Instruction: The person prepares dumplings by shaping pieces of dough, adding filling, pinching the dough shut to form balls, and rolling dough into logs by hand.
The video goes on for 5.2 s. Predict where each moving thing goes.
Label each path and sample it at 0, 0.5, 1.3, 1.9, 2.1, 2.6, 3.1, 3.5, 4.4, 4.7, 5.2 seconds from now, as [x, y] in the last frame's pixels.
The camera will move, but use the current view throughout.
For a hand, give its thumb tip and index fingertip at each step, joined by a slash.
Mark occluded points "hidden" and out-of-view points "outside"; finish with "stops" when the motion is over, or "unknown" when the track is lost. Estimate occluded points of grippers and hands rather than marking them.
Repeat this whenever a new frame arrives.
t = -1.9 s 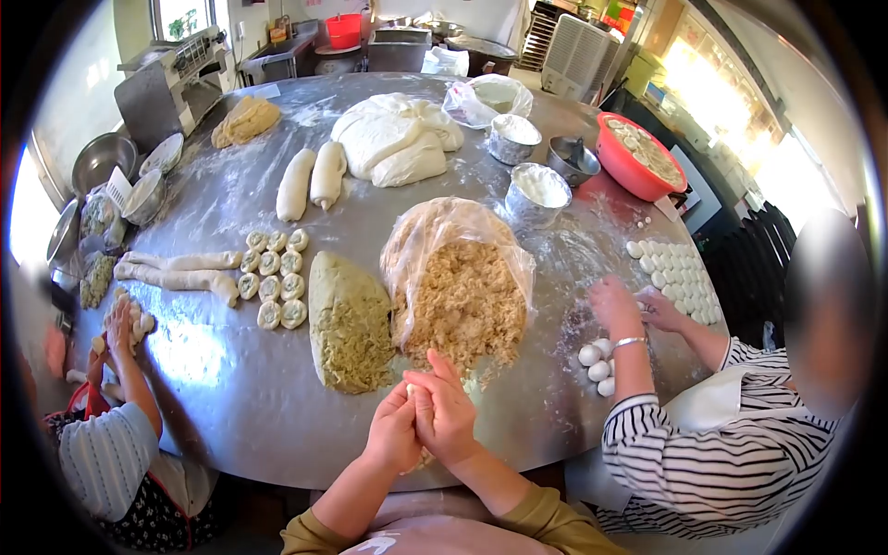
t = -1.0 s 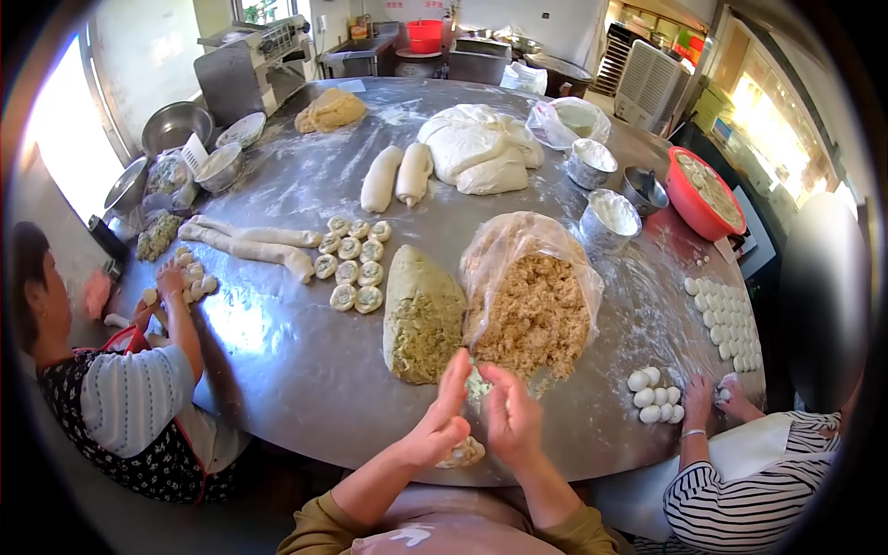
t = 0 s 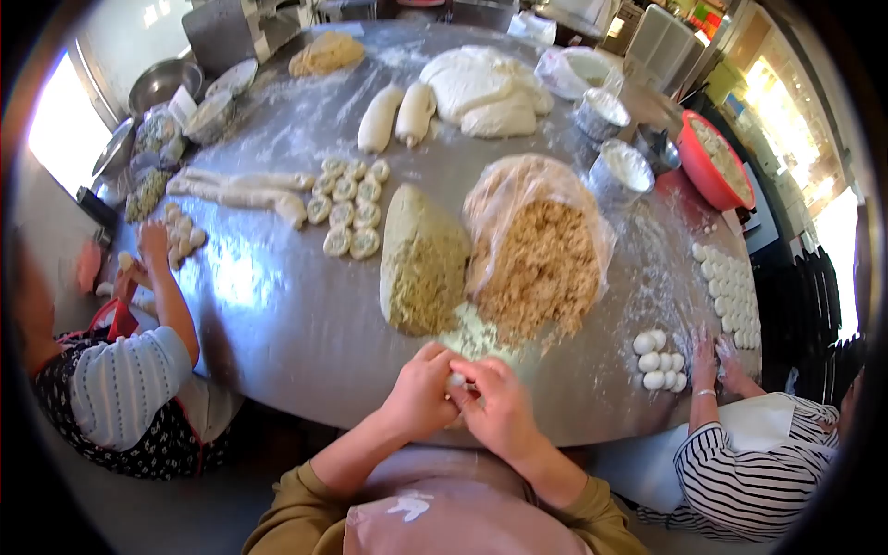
white filled dumpling: [457, 380] [415, 399] [439, 402] [686, 344] [681, 343] [671, 342] stops
pale piece of dough: [470, 412] [470, 412] [473, 409] [474, 407] [474, 410] [469, 391] [470, 400] [480, 396] [503, 386] [447, 389] [440, 354]
left hand: [463, 389]/[463, 371] [441, 403]/[447, 406] [421, 356]/[445, 378] [487, 428]/[489, 381] [486, 418]/[487, 397] [480, 390]/[485, 366] [479, 408]/[486, 380] [461, 439]/[466, 425] [509, 412]/[506, 375] [498, 418]/[500, 382] [507, 364]/[511, 318]
right hand: [453, 387]/[457, 369] [500, 369]/[502, 360] [436, 387]/[433, 359] [684, 331]/[689, 337] [674, 332]/[680, 337] [670, 340]/[669, 335] [610, 344]/[614, 328] [454, 403]/[445, 383] [549, 341]/[539, 334] [454, 404]/[466, 366] [473, 345]/[490, 302]

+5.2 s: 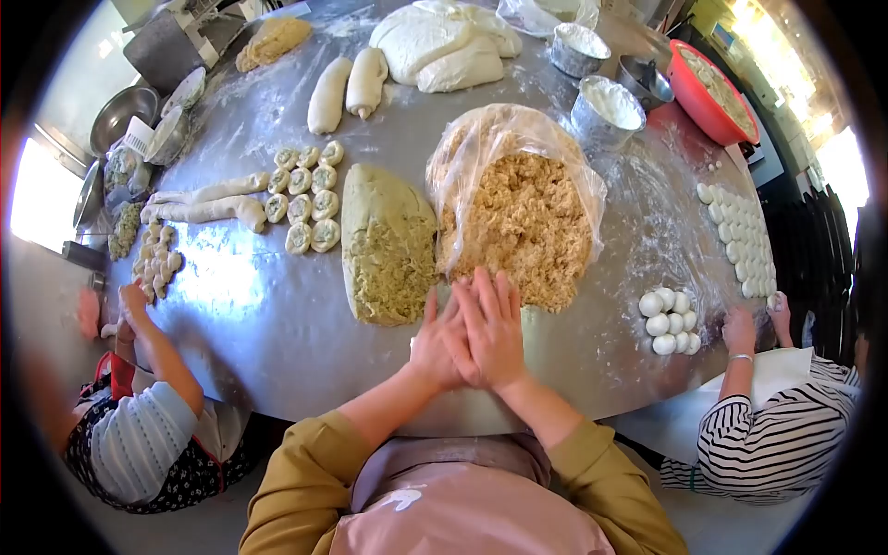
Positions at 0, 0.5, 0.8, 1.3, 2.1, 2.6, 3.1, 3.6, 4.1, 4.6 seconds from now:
pale piece of dough: [415, 347] [416, 375] [416, 392] [402, 337] [446, 404] [449, 338] [449, 389] [449, 394] [450, 343] [449, 391]
left hand: [493, 347]/[491, 296] [472, 414]/[473, 370] [484, 405]/[485, 363] [491, 364]/[495, 300] [471, 404]/[477, 368] [492, 339]/[491, 284] [471, 430]/[476, 383] [478, 414]/[483, 368] [483, 318]/[476, 266] [462, 379]/[456, 337]
right hand: [448, 335]/[461, 284] [448, 408]/[457, 366] [437, 414]/[439, 371] [434, 327]/[456, 274] [422, 424]/[430, 379] [434, 322]/[454, 268] [443, 435]/[457, 388] [436, 415]/[439, 364] [446, 318]/[475, 267] [434, 385]/[458, 339]

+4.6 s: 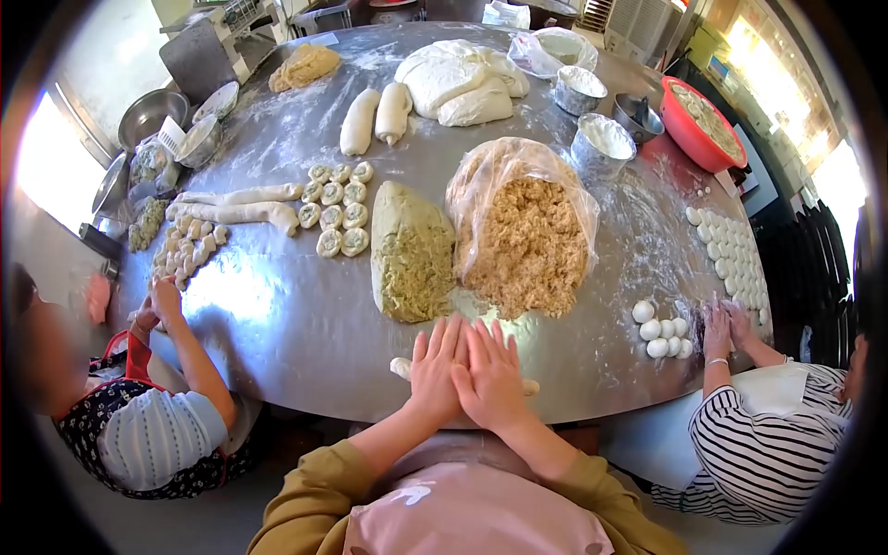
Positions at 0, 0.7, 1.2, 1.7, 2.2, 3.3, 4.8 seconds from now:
pale piece of dough: [463, 377] [465, 350] [467, 389] [459, 387] [454, 378] [438, 377] [398, 349]
left hand: [474, 370]/[470, 331] [475, 316]/[454, 277] [434, 408]/[425, 358] [446, 404]/[441, 378] [450, 394]/[442, 370] [433, 392]/[415, 377] [407, 359]/[396, 333]
right hand: [452, 367]/[473, 328] [463, 311]/[485, 277] [513, 403]/[542, 362] [472, 401]/[474, 375] [462, 390]/[469, 369] [449, 392]/[451, 366] [363, 350]/[383, 339]

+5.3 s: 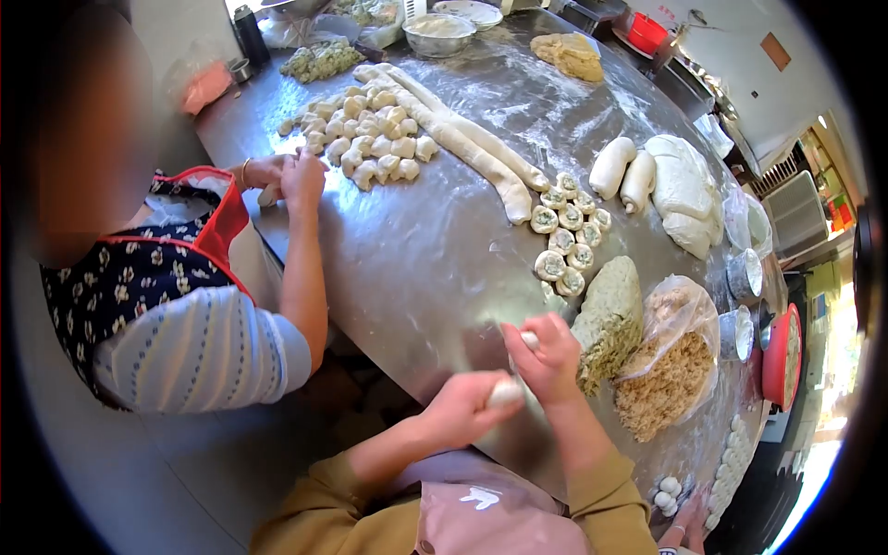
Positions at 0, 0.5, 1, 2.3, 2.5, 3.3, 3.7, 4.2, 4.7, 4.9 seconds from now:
pale piece of dough: [504, 394] [464, 342] [488, 351] [492, 369] [487, 371] [458, 346] [456, 324] [495, 305] [479, 278] [438, 235]
left hand: [515, 406]/[511, 403] [484, 348]/[434, 280] [491, 369]/[497, 351] [493, 390]/[500, 371] [489, 401]/[493, 390] [429, 314]/[468, 316] [471, 327]/[463, 302] [481, 347]/[479, 277] [476, 308]/[477, 254] [441, 262]/[429, 211]
right hand: [507, 330]/[526, 336] [445, 353]/[448, 326] [463, 353]/[485, 340] [464, 376]/[489, 358] [475, 353]/[503, 346] [453, 357]/[465, 330] [498, 344]/[515, 321] [490, 339]/[517, 279] [484, 302]/[490, 253] [451, 256]/[452, 208]

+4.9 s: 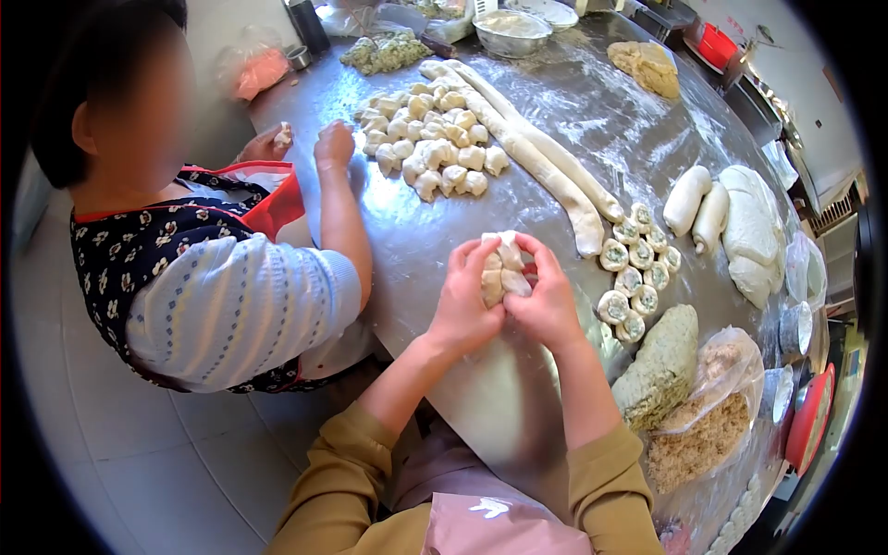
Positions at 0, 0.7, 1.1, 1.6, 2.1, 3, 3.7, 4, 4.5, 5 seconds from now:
pale piece of dough: [502, 269] [458, 235] [459, 235] [474, 234] [457, 210] [476, 246] [476, 246] [476, 246] hidden hidden
round dough cup with filling: [612, 307] [612, 307] [612, 307] [612, 307] [612, 307] [591, 358] [607, 485] [619, 483] [614, 485] [605, 471]
left hand: [501, 297]/[495, 240] [477, 273]/[427, 221] [482, 317]/[440, 270] [506, 256]/[468, 201] [504, 242]/[467, 198] [602, 352]/[601, 338] [614, 470]/[621, 467] [626, 477]/[632, 470] [617, 474]/[623, 469] [611, 472]/[618, 458]
right hand: [512, 291]/[519, 238] [480, 257]/[495, 215] [500, 372]/[516, 339] [558, 466]/[574, 454] [567, 467]/[579, 459] [624, 461]/[654, 451] [625, 486]/[625, 473] [623, 493]/[640, 484] [619, 496]/[628, 492] [665, 466]/[675, 462]

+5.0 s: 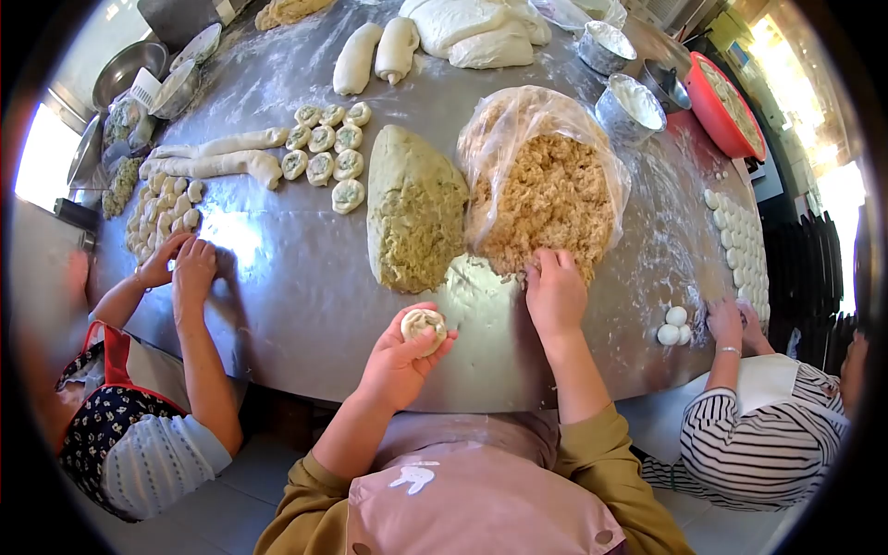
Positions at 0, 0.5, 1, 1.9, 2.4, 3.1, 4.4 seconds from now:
round dough cup with filling: [423, 330] [474, 331] [499, 311] [503, 315] [506, 311] hidden hidden
left hand: [425, 326]/[430, 307] [480, 329]/[484, 306] [508, 303]/[511, 289] [492, 307]/[514, 294] [507, 309]/[524, 288] [513, 349]/[513, 270] [489, 363]/[485, 358]
right hand: [532, 268]/[539, 256] [541, 279]/[549, 264] [550, 287]/[550, 288] [481, 347]/[510, 282] [520, 308]/[517, 292] [516, 298]/[499, 304] [478, 358]/[485, 353]

